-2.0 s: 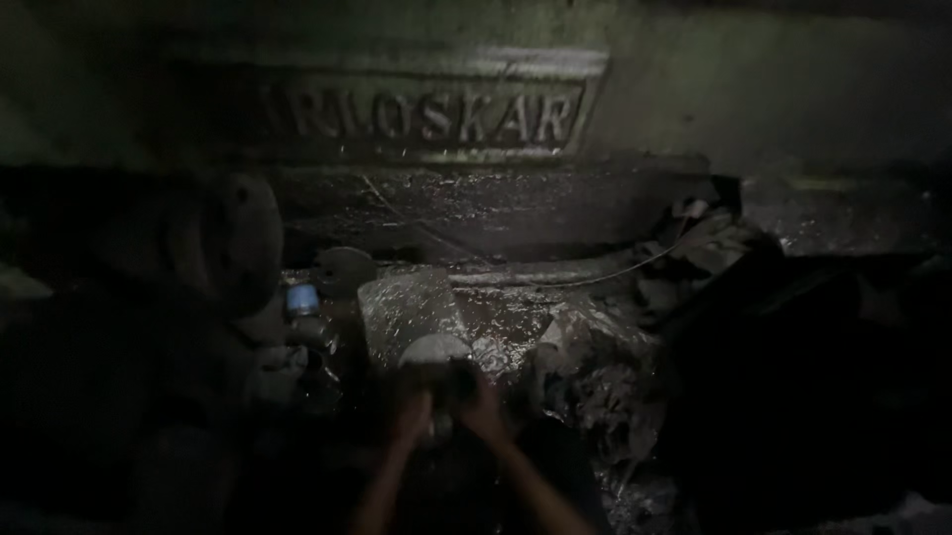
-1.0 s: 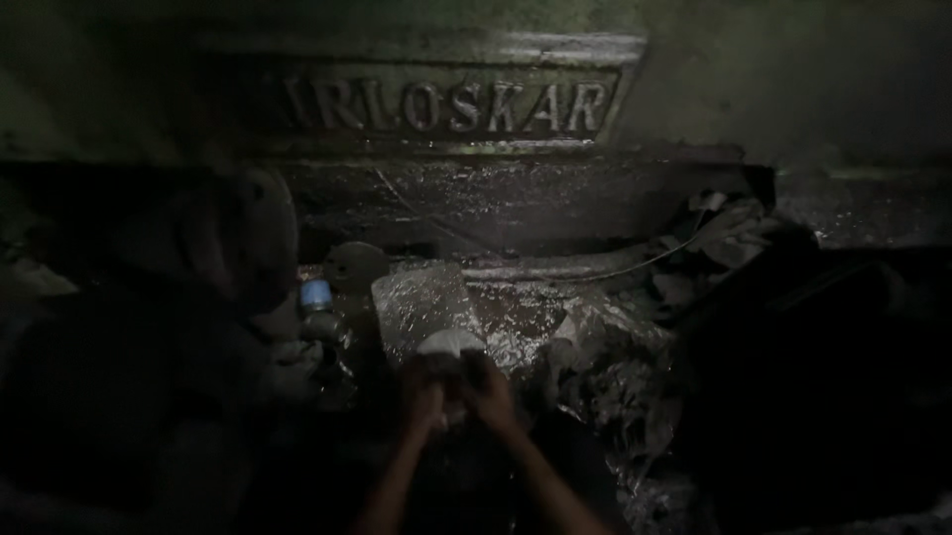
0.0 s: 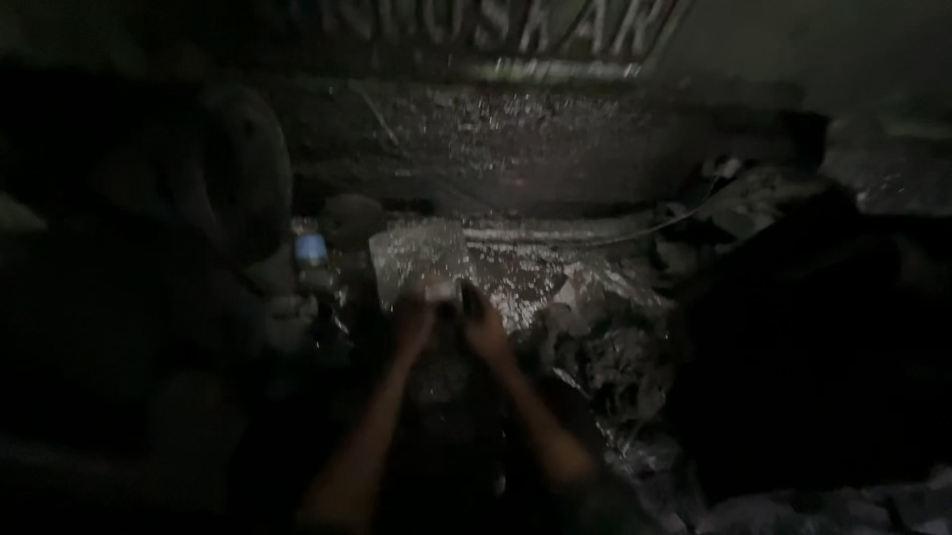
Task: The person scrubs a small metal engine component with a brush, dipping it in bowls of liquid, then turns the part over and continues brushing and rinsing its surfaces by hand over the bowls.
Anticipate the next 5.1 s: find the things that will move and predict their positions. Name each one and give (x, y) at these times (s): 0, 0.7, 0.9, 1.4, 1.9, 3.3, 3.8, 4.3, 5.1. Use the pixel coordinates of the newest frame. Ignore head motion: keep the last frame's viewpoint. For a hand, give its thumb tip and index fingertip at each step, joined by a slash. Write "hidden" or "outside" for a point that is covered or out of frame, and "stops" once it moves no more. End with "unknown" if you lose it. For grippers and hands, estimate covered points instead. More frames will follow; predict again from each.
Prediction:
small metal engine component: (448, 309) (448, 357) (440, 273) (443, 277) (444, 283) (444, 347) (443, 336) (442, 299) (439, 311)
left hand: (437, 292)/(443, 280) (440, 327)/(441, 315) (429, 267)/(430, 241) (433, 259)/(432, 239) (435, 266)/(433, 248) (438, 325)/(448, 318) (430, 319)/(445, 302) (433, 288)/(432, 266) (435, 296)/(439, 279)
right hand: (447, 302)/(457, 277) (453, 337)/(462, 310) (444, 267)/(455, 241) (448, 269)/(459, 247) (443, 279)/(455, 252) (445, 331)/(454, 299) (448, 322)/(453, 296) (443, 294)/(452, 264) (439, 299)/(450, 270)

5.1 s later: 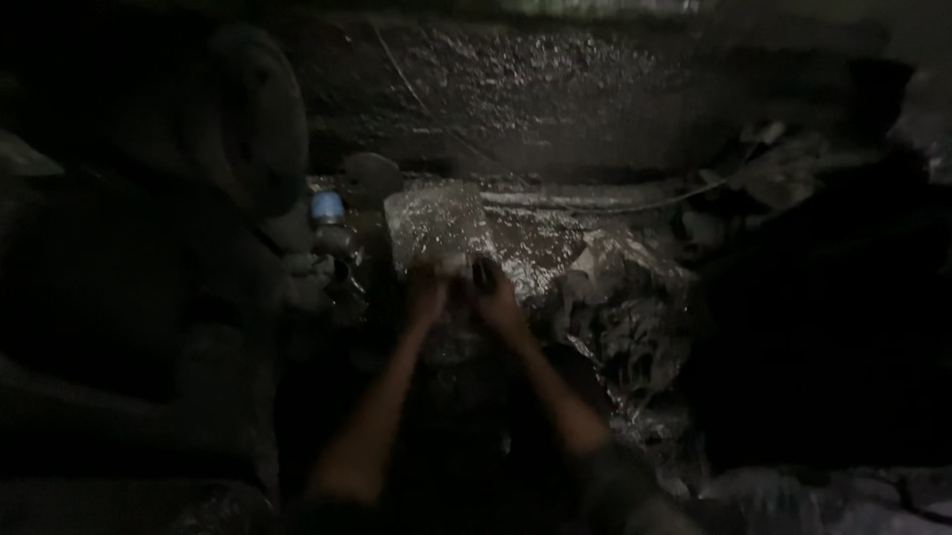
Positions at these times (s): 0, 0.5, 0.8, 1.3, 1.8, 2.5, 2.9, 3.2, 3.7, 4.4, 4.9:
small metal engine component: (458, 284) (462, 302) (459, 267) (460, 251) (460, 245) (461, 298) (456, 244) (463, 310) (461, 321) (459, 261) (465, 289)
left hand: (454, 268)/(459, 251) (460, 282)/(470, 270) (453, 245)/(463, 235) (460, 235)/(464, 218) (450, 232)/(455, 215) (454, 283)/(464, 269) (449, 224)/(456, 210) (457, 287)/(466, 280) (461, 294)/(459, 284) (454, 235)/(465, 223) (459, 269)/(467, 253)
right hand: (459, 272)/(470, 242) (466, 288)/(479, 261) (469, 258)/(472, 231) (465, 245)/(470, 222) (461, 235)/(467, 213) (464, 293)/(475, 261) (456, 235)/(469, 209) (467, 293)/(476, 271) (464, 313)/(475, 283) (459, 253)/(472, 231) (465, 275)/(484, 245)

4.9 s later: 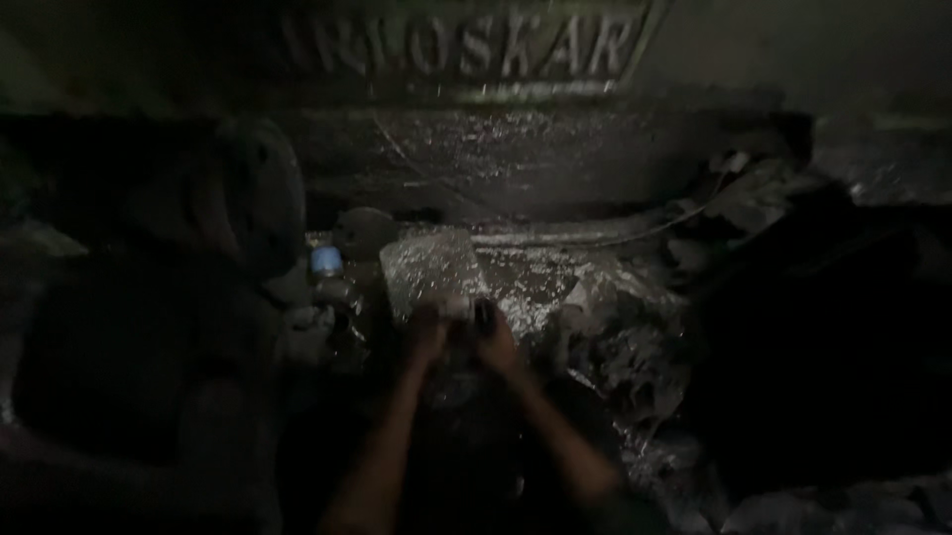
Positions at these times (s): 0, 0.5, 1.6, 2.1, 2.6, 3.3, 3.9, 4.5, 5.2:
small metal engine component: (460, 328) (457, 354) (463, 353) (463, 370) (468, 369) (462, 317) (460, 292) (459, 276) (462, 319)
left hand: (453, 309)/(459, 293) (455, 329)/(463, 319) (460, 342)/(467, 325) (452, 348)/(458, 333) (454, 339)/(457, 336) (457, 301)/(458, 287) (451, 285)/(455, 270) (460, 268)/(461, 250) (453, 309)/(456, 295)
right hand: (458, 314)/(475, 284) (459, 336)/(471, 308) (468, 337)/(471, 318) (466, 349)/(471, 323) (467, 346)/(470, 318) (465, 309)/(474, 282) (465, 281)/(475, 257) (466, 271)/(469, 251) (468, 316)/(472, 293)

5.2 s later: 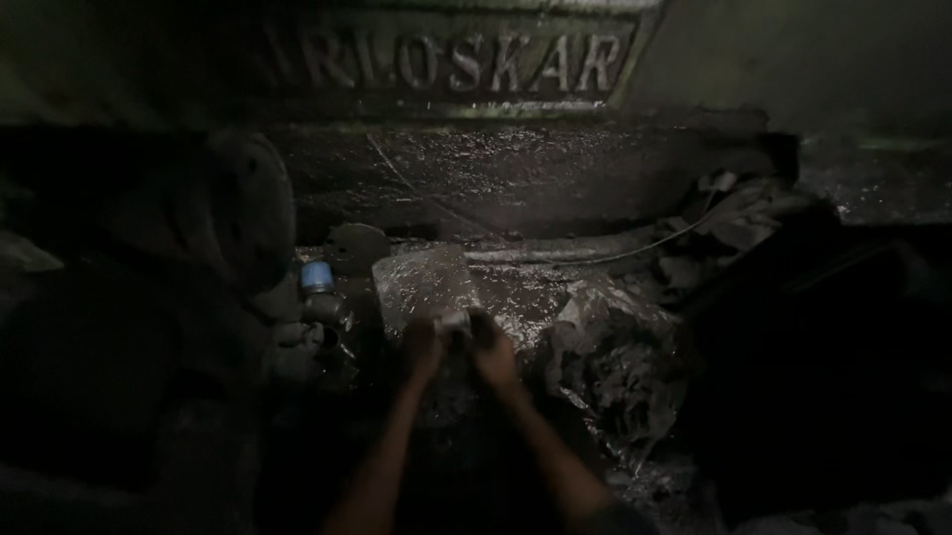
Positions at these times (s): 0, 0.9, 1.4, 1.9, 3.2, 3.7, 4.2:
small metal engine component: (455, 336) (448, 308) (448, 326) (450, 347) (442, 298) (438, 301) (448, 309)
left hand: (447, 326)/(450, 311) (441, 292)/(447, 278) (444, 312)/(450, 299) (453, 321)/(451, 311) (438, 283)/(441, 266) (436, 278)/(439, 265) (440, 300)/(442, 285)
right hand: (461, 332)/(465, 309) (450, 303)/(455, 279) (451, 320)/(459, 291) (453, 333)/(465, 305) (445, 289)/(456, 265) (442, 293)/(453, 270) (451, 307)/(463, 283)

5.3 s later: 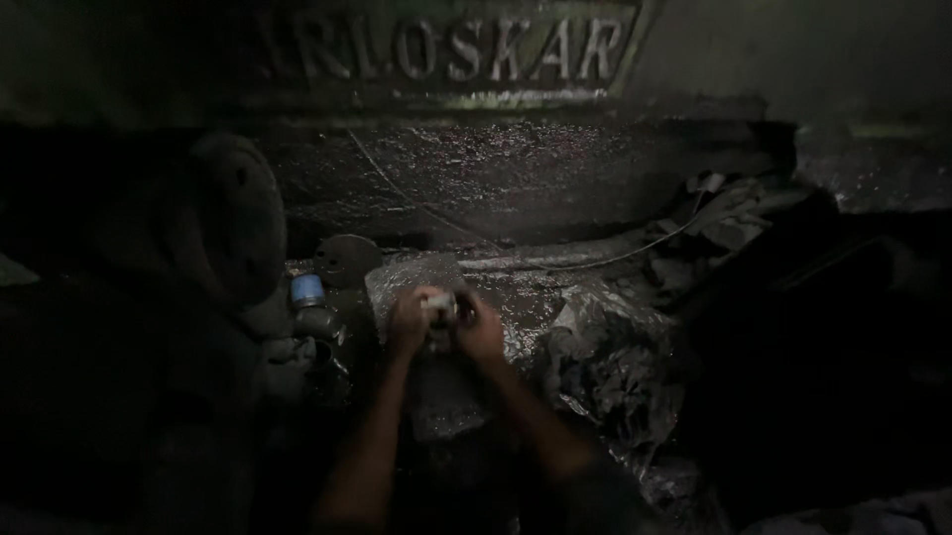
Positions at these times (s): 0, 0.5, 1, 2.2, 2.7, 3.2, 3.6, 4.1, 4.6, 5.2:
small metal engine component: (440, 318) (446, 334) (453, 360) (440, 312) (444, 316) (451, 332) (456, 399) (459, 393) (459, 395) (461, 401)
left hand: (435, 308)/(438, 296) (439, 322)/(444, 308) (451, 345)/(452, 335) (429, 297)/(431, 284) (440, 303)/(427, 284) (441, 314)/(446, 301) (441, 374)/(442, 358) (444, 371)/(450, 362) (445, 378)/(445, 361) (450, 381)/(447, 360)
right hand: (449, 312)/(454, 293) (453, 335)/(465, 305) (459, 353)/(469, 322) (444, 305)/(450, 278) (458, 308)/(457, 278) (455, 324)/(458, 299) (455, 379)/(459, 343) (455, 371)/(463, 341) (461, 377)/(468, 349) (464, 380)/(469, 352)

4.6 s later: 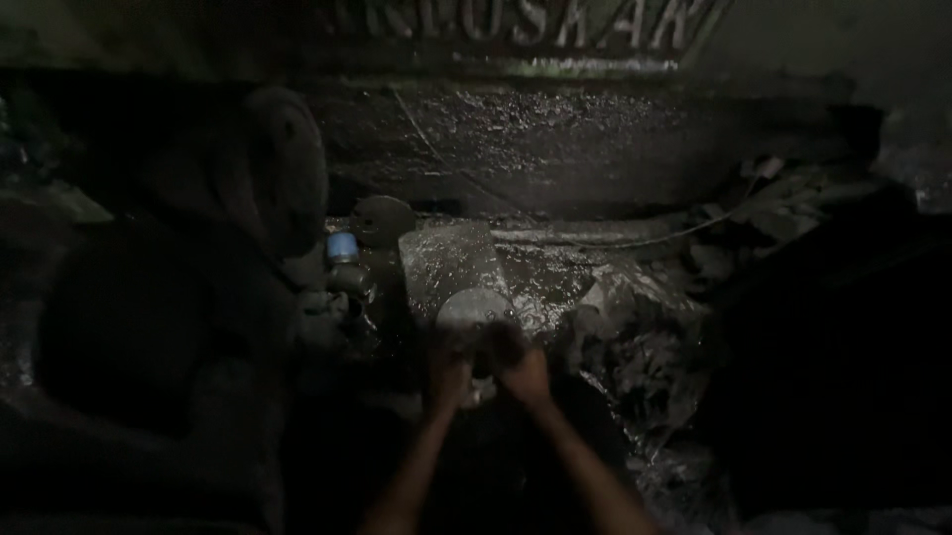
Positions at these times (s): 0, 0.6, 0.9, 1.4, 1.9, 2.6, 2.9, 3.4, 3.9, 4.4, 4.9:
small metal engine component: (480, 363) (482, 369) (476, 277) (475, 272) (472, 274) (468, 302) (469, 304) (477, 324) (481, 349) (482, 365) (475, 343)
left hand: (468, 345)/(469, 328) (473, 348)/(472, 328) (465, 270)/(466, 252) (471, 259)/(473, 244) (479, 262)/(481, 250) (459, 289)/(461, 276) (462, 293)/(464, 277) (473, 311)/(478, 304) (471, 329)/(473, 322) (473, 347)/(480, 334) (479, 335)/(483, 314)
right hand: (484, 345)/(493, 319) (487, 349)/(494, 322) (480, 270)/(487, 245) (482, 265)/(489, 240) (474, 263)/(484, 242) (482, 299)/(485, 270) (479, 300)/(489, 276) (483, 317)/(492, 301) (485, 332)/(492, 308) (485, 351)/(496, 332) (474, 329)/(486, 302)

